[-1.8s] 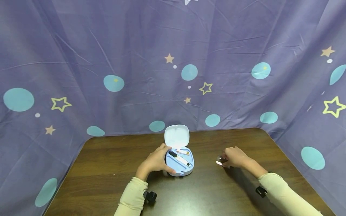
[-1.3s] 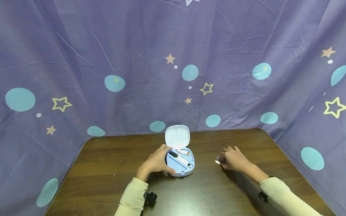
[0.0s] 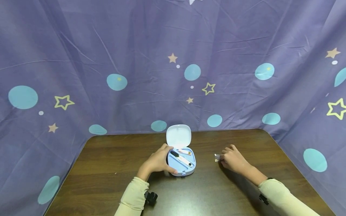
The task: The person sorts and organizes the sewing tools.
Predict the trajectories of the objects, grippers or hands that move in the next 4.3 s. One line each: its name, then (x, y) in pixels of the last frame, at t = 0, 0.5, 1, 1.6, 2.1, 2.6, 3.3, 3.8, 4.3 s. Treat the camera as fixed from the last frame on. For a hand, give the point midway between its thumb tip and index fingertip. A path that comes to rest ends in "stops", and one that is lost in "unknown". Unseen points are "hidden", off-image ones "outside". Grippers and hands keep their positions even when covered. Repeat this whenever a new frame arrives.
small clear plastic needle packet: (217, 158) (217, 157) (217, 156) (217, 157) (217, 150) (205, 148) (183, 157) (179, 158) (177, 163)
right hand: (219, 162) (220, 162) (220, 159) (220, 158) (218, 151) (203, 148) (181, 155) (177, 157) (175, 161)

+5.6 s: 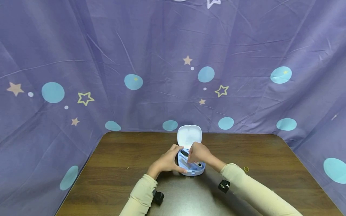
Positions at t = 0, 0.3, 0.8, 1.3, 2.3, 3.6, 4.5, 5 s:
right hand: (187, 161) (185, 162) (183, 160) (181, 163) (181, 162) (220, 158) (239, 167) (241, 167)

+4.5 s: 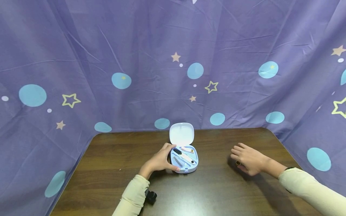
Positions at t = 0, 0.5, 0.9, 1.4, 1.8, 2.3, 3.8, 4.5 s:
gold ring thimble: (238, 163) (238, 163) hidden hidden hidden (225, 155) (194, 155) (193, 155)
right hand: (231, 162) (233, 162) (231, 161) (234, 161) (231, 161) (222, 155) (192, 156) (192, 157)

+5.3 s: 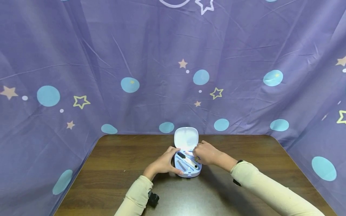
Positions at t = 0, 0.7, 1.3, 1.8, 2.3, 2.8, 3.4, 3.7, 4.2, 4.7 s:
left hand: (178, 160) (178, 160) (176, 161) (175, 163) (175, 162) (175, 162) (173, 154) (173, 156) (174, 158) (174, 152)
right hand: (196, 160) (193, 148) (195, 126) (192, 130) (190, 134) (190, 135) (193, 137) (193, 138) (192, 142) (193, 148)

